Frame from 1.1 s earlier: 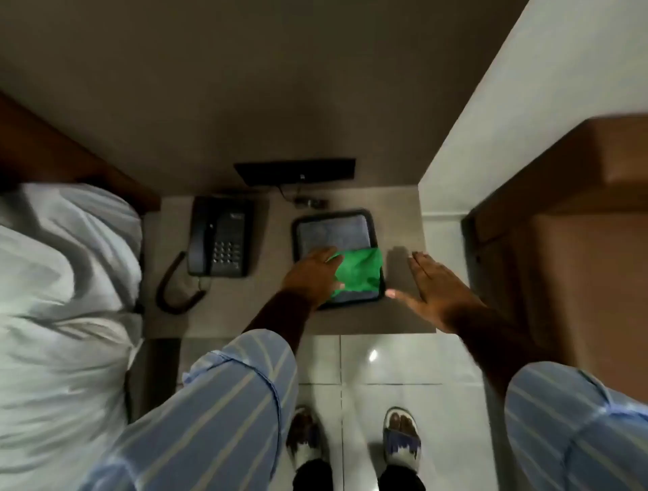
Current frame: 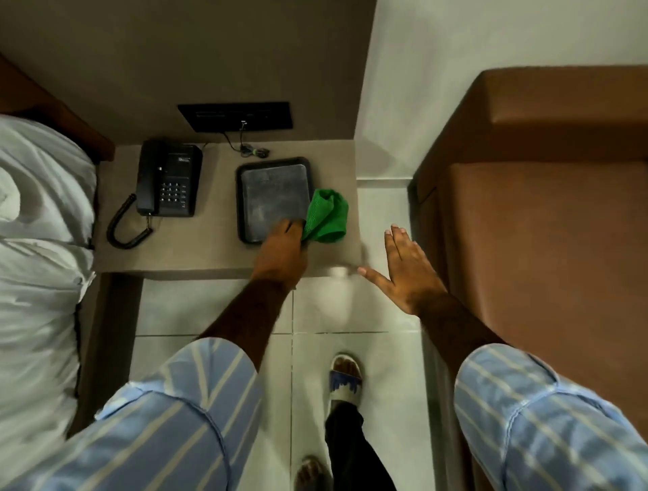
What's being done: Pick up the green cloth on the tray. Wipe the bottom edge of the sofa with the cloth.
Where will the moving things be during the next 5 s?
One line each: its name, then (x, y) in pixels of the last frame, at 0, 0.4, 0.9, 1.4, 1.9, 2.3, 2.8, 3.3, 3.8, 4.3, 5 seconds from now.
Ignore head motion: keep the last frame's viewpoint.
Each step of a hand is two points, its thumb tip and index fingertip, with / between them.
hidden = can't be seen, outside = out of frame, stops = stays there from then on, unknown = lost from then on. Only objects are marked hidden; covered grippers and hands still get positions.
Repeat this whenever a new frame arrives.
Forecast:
green cloth: (326, 216) (381, 328) (415, 369) (441, 369) (445, 383) (443, 393) (446, 422) (450, 445) (444, 415) (440, 373) (431, 378)
left hand: (308, 240)/(301, 227) (368, 348)/(362, 340) (419, 382)/(413, 376) (447, 390)/(443, 386) (452, 405)/(453, 405) (453, 416)/(450, 410) (455, 449)/(454, 439) (458, 469)/(455, 462) (453, 442)/(452, 434) (447, 396)/(446, 390) (439, 398)/(436, 394)
right hand: (361, 268)/(388, 229) (441, 394)/(465, 345) (485, 412)/(518, 386) stops

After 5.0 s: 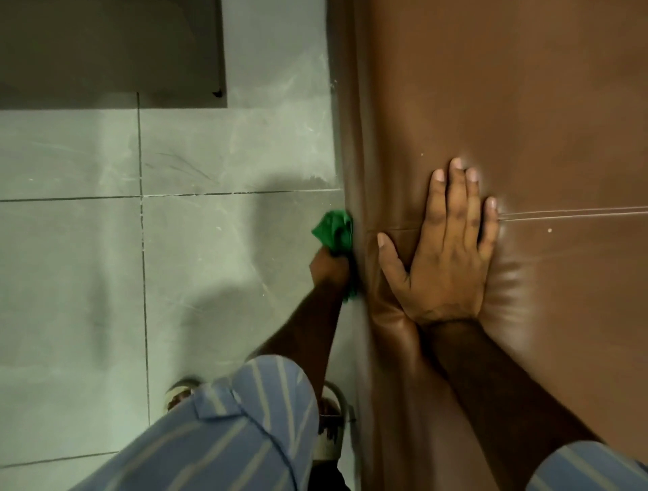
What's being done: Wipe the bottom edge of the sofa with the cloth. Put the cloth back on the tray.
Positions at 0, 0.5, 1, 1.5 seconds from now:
green cloth: (335, 234) (336, 277) (310, 298) outside
left hand: (344, 259)/(343, 256) (351, 305)/(350, 299) (305, 331)/(309, 319) outside
right hand: (388, 227)/(450, 173) (389, 227)/(451, 170) (384, 226)/(452, 175) outside

